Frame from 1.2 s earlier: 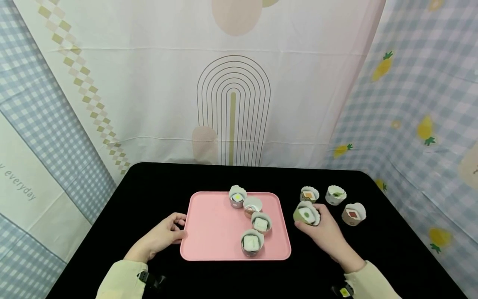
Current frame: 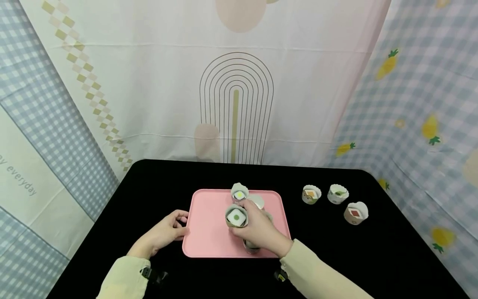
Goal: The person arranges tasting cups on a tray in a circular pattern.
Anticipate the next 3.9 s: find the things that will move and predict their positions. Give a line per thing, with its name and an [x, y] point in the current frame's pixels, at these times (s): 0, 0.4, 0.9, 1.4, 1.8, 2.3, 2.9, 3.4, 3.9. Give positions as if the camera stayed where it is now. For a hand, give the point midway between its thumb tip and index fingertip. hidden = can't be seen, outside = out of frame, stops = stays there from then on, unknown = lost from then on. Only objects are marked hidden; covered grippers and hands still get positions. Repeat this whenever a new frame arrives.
paper cup with green-dot sushi: [237, 218] [232, 223] [229, 230] [230, 233] [231, 235] stops
right hand: [234, 216] [230, 224] [226, 231] [229, 232] [230, 235] [231, 238] [232, 238] [273, 212] [324, 208]

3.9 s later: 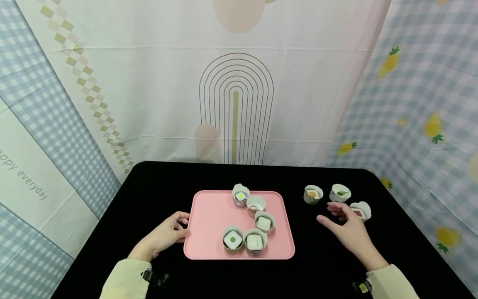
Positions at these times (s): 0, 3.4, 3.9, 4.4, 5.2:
paper cup with red-square sushi: [360, 212] [357, 213] [360, 209] [363, 204] [293, 198]
right hand: [325, 209] [351, 215] unknown

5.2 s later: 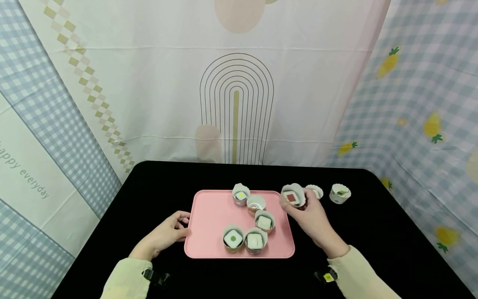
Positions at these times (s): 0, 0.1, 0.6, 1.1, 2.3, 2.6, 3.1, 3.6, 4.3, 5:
paper cup with red-square sushi: [293, 197] [286, 197] [258, 201] [234, 209] [217, 223] [217, 225] stops
right hand: [289, 198] [282, 198] [255, 201] [232, 209] [217, 225] [216, 226] [217, 225] [228, 217] [313, 199] [315, 193]

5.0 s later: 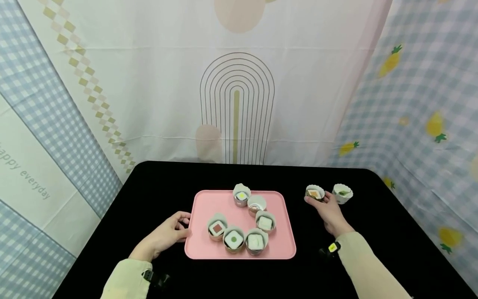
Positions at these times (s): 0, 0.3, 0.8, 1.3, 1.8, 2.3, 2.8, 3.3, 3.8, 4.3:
paper cup with orange-square sushi: [314, 194] [312, 195] [311, 196] [310, 197] [310, 197] [310, 197] [310, 197] [310, 198] [308, 189] [260, 183]

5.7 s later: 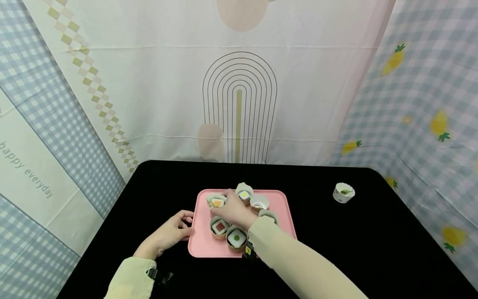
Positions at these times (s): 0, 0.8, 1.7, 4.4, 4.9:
right hand: [218, 202] [217, 207] [262, 189] [337, 195] [339, 196]

